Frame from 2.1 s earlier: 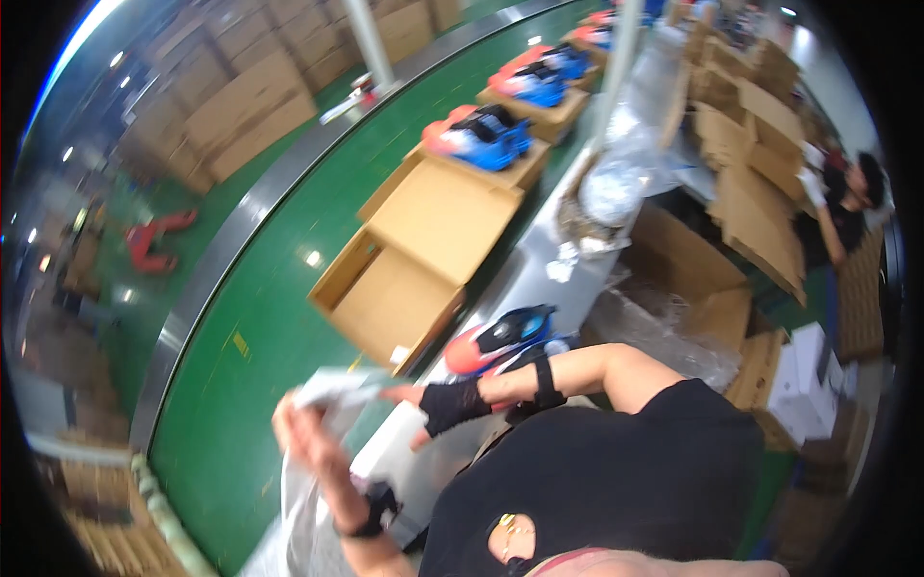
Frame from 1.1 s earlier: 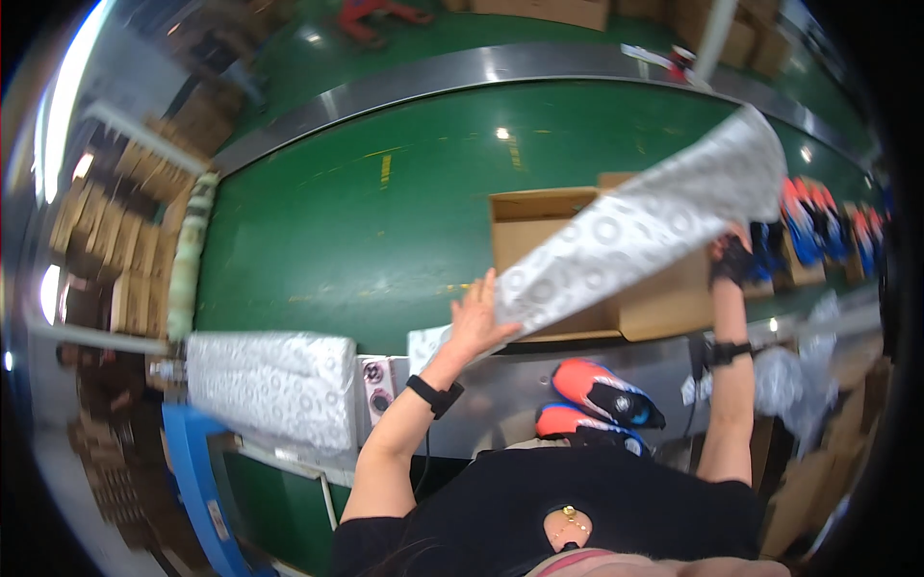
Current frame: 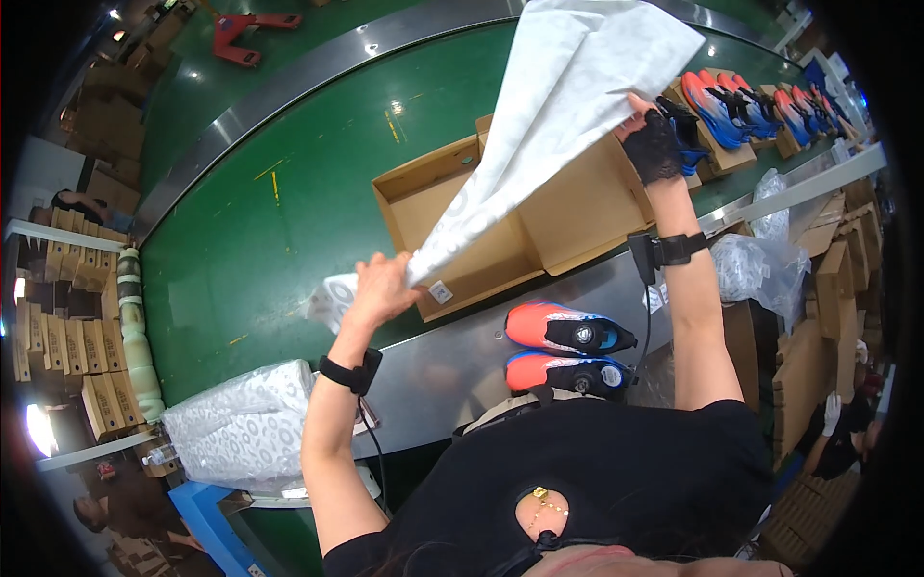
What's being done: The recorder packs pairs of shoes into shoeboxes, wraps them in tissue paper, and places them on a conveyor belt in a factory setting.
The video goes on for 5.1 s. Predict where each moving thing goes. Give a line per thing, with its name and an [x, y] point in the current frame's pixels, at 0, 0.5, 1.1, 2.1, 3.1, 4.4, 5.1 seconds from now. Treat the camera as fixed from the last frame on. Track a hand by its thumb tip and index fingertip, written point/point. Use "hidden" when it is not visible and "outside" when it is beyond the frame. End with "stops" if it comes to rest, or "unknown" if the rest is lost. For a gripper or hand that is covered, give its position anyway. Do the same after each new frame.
brown cardboard shoebox: [505, 216] [505, 216] [505, 216] [505, 216] [505, 216] [419, 247] [288, 519]
patterned white tissue sheet: [520, 151] [560, 202] [501, 191] [495, 192] [473, 223] hidden hidden
coral and blue sneaker: [567, 330] [567, 330] [567, 330] [567, 330] [484, 333] hidden hidden
coral and blue sneaker: [673, 140] [673, 140] [673, 140] [673, 140] [673, 140] [673, 140] [610, 145]
coral and blue sneaker: [684, 137] [684, 137] [684, 137] [684, 137] [684, 137] [684, 137] [643, 145]
left hand: [419, 298]/[407, 259] [397, 288]/[358, 277] [328, 259]/[336, 252] [429, 279]/[416, 257] [478, 351]/[470, 309] [346, 275]/[366, 264] [258, 468]/[268, 453]
right hand: [633, 94]/[625, 90] [677, 213]/[686, 212] [605, 389]/[608, 382] [422, 265]/[433, 260] [529, 347]/[512, 310] [465, 272]/[449, 253] [623, 179]/[625, 156]

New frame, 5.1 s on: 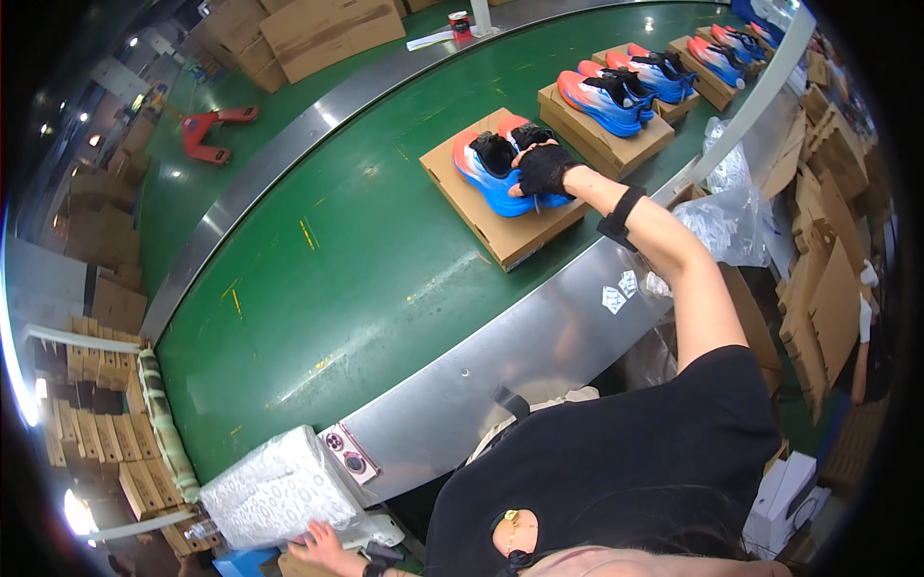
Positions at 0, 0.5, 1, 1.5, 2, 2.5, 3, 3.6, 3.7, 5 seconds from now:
brown cardboard shoebox: [498, 202] [498, 202] [488, 179] [476, 226] [454, 240] [442, 244] [438, 241] [392, 259] stops
coral and blue sneaker: [491, 173] [507, 330] [506, 337] [506, 337] [506, 337] [506, 337] [506, 337] [506, 337] [506, 337] [394, 268]
coral and blue sneaker: [534, 156] [513, 378] stops
small white desiccant packet: hidden hidden hidden [607, 293] [475, 245] [399, 266] [399, 266] hidden hidden hidden
patterned white tissue sheet: hidden hidden hidden hidden hidden hidden hidden [408, 259] [408, 257] [405, 239]
left hand: [281, 529]/[290, 517] [487, 323]/[475, 319] [471, 283]/[464, 274] [465, 326]/[454, 325] [316, 422]/[311, 418] [301, 415]/[301, 408] [283, 413]/[283, 403] [398, 328]/[366, 309] [401, 333]/[371, 315] [306, 346]/[304, 344]
right hand: [519, 199]/[520, 174] [537, 369]/[526, 355] [504, 263]/[504, 217] [596, 302]/[598, 286] [487, 280]/[485, 251] [475, 337]/[464, 304] [468, 345]/[455, 321] [519, 162]/[539, 158] [532, 151]/[551, 146] [414, 280]/[424, 277]

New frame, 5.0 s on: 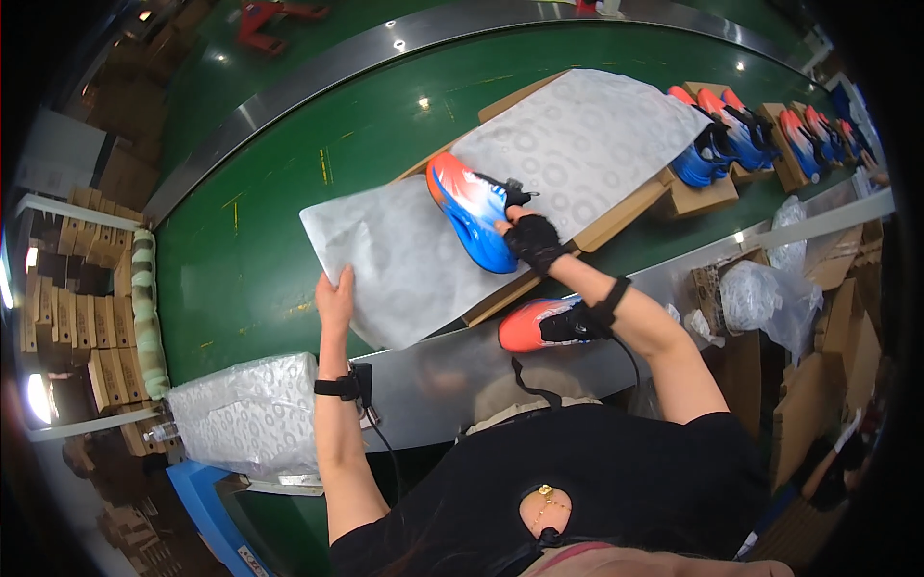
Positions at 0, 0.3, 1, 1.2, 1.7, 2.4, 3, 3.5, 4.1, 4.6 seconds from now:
brown cardboard shoebox: [541, 238] [541, 238] [541, 238] [541, 238] [541, 238] [431, 238] [439, 234] [245, 448] hidden hidden
coral and blue sneaker: [556, 326] [556, 326] [542, 351] [528, 327] [441, 220] hidden hidden hidden hidden hidden
patterned white tissue sheet: [505, 188] [489, 195] [460, 212] [460, 212] [460, 212] hidden hidden hidden hidden hidden
coral and blue sneaker: [690, 162] [690, 162] [690, 162] [690, 162] [690, 162] [690, 162] [690, 162] [690, 162] [690, 162] [641, 140]
coral and blue sneaker: [699, 125] [699, 125] [699, 125] [699, 125] [699, 125] [699, 125] [699, 125] [699, 125] [699, 125] [652, 127]
small white desiccant packet: hidden hidden hidden hidden hidden hidden hidden [665, 316] [577, 310] [545, 318]
left hand: [348, 267]/[345, 263] [437, 222]/[440, 219] [509, 368]/[503, 318] [491, 368]/[496, 310] [425, 237]/[438, 231] [388, 281]/[393, 278] [383, 276]/[404, 267] [273, 462]/[283, 441] [535, 324]/[543, 316] [545, 312]/[548, 313]
right hand: [497, 233]/[506, 233] [470, 302]/[463, 278] [518, 318]/[508, 297] [481, 276]/[476, 273] [532, 270]/[540, 287] [523, 270]/[496, 255] [522, 277]/[501, 254] [647, 323]/[654, 309] [588, 321]/[590, 317] [670, 181]/[672, 157]

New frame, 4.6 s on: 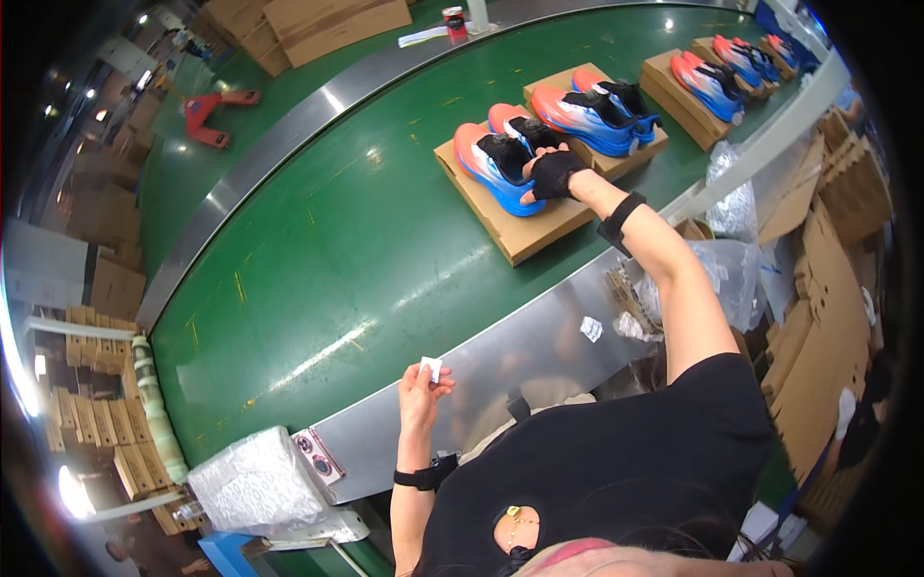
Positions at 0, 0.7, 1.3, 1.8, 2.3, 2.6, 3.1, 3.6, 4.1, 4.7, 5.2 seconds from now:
brown cardboard shoebox: [513, 202] [513, 202] [504, 187] [451, 253] [427, 267] [430, 262] [413, 280] stops
coral and blue sneaker: [495, 169] [461, 344] [466, 360] stops
coral and blue sneaker: [528, 141] [468, 385] [477, 400] stops
small white desiccant packet: [430, 369] [431, 310] [455, 340] [413, 340] [392, 350] [391, 351] [381, 360] [381, 360] [381, 360] [381, 360] hidden
handful of white desiccant packets: hidden hidden hidden hidden hidden hidden [713, 270] [767, 313] [570, 335] stops
clear bag of desiccant packets: [718, 281] [718, 281] [718, 281] [718, 281] [689, 282] [673, 276] [681, 284] [688, 281] stops
left hand: [426, 365]/[433, 364] [423, 313]/[423, 310] [453, 339]/[451, 335] [405, 335]/[396, 333] [387, 349]/[381, 361] [377, 357]/[374, 365] [351, 374]/[354, 375] [324, 372]/[331, 369] [322, 392]/[331, 389] [341, 379]/[349, 378] [623, 299]/[615, 307]
right hand: [529, 201]/[531, 174] [514, 398]/[507, 374] [479, 261]/[480, 254] [542, 243]/[543, 221] [742, 274]/[736, 268] [666, 269]/[662, 267] [713, 253]/[702, 251] [779, 308]/[783, 302] [571, 329]/[584, 322] [623, 325]/[650, 324] [620, 335]/[625, 331]

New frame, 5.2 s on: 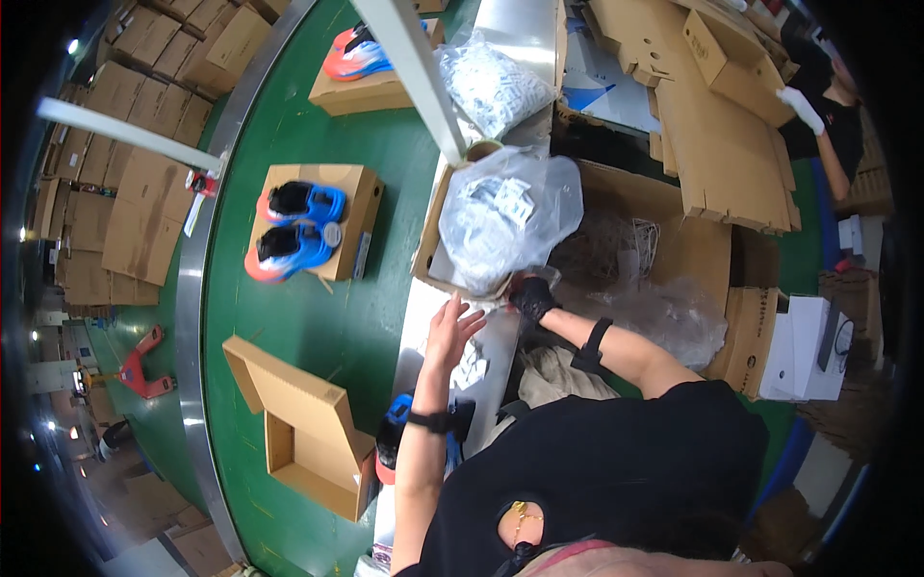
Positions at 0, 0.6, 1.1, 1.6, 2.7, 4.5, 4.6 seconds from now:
brown cardboard shoebox: [306, 430] [306, 430] [306, 430] [306, 430] [306, 430] [319, 451] [321, 449]
clear bag of desiccant packets: [498, 216] [500, 206] [500, 203] [504, 198] [504, 186] [436, 289] [436, 289]
worn cardboard tray: [462, 245] [452, 230] [455, 228] [455, 227] [462, 216] hidden hidden
left hand: [453, 297]/[463, 300] [461, 283]/[476, 285] [467, 286]/[478, 290] [464, 272]/[480, 274] [459, 267]/[471, 274] outside outside
right hand: [508, 298]/[511, 289] [562, 113]/[562, 110] [484, 59]/[492, 56] [508, 83]/[516, 80] [557, 235]/[559, 230] [376, 480]/[368, 479] [379, 482]/[370, 480]

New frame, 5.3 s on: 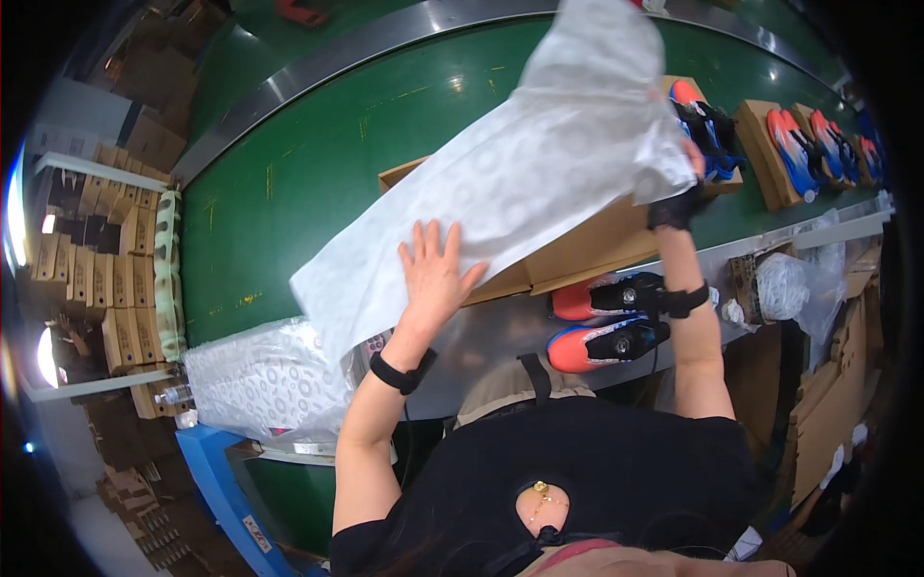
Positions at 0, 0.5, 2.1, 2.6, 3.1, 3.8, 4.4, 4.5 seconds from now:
brown cardboard shoebox: [534, 245] [534, 245] [534, 245] [534, 245] [487, 200] [431, 222] [311, 270] [281, 288]
coral and blue sneaker: [606, 343] [606, 343] [606, 343] [542, 323] [455, 216] hidden hidden hidden
patterned white tissue sheet: [498, 195] [559, 175] [478, 199] [513, 184] [513, 184] hidden hidden hidden
left hand: [480, 263]/[452, 226] [372, 261]/[385, 270] [469, 261]/[458, 239] [506, 349]/[494, 296] [456, 217]/[464, 234] [397, 270]/[400, 272] [284, 336]/[308, 307] [272, 357]/[292, 328]
right hand: [677, 153]/[680, 141] [714, 233]/[722, 229] [631, 269]/[646, 255] [547, 335]/[552, 289] [531, 296]/[537, 282] [494, 274]/[464, 259] [547, 232]/[537, 210] [569, 226]/[563, 202]

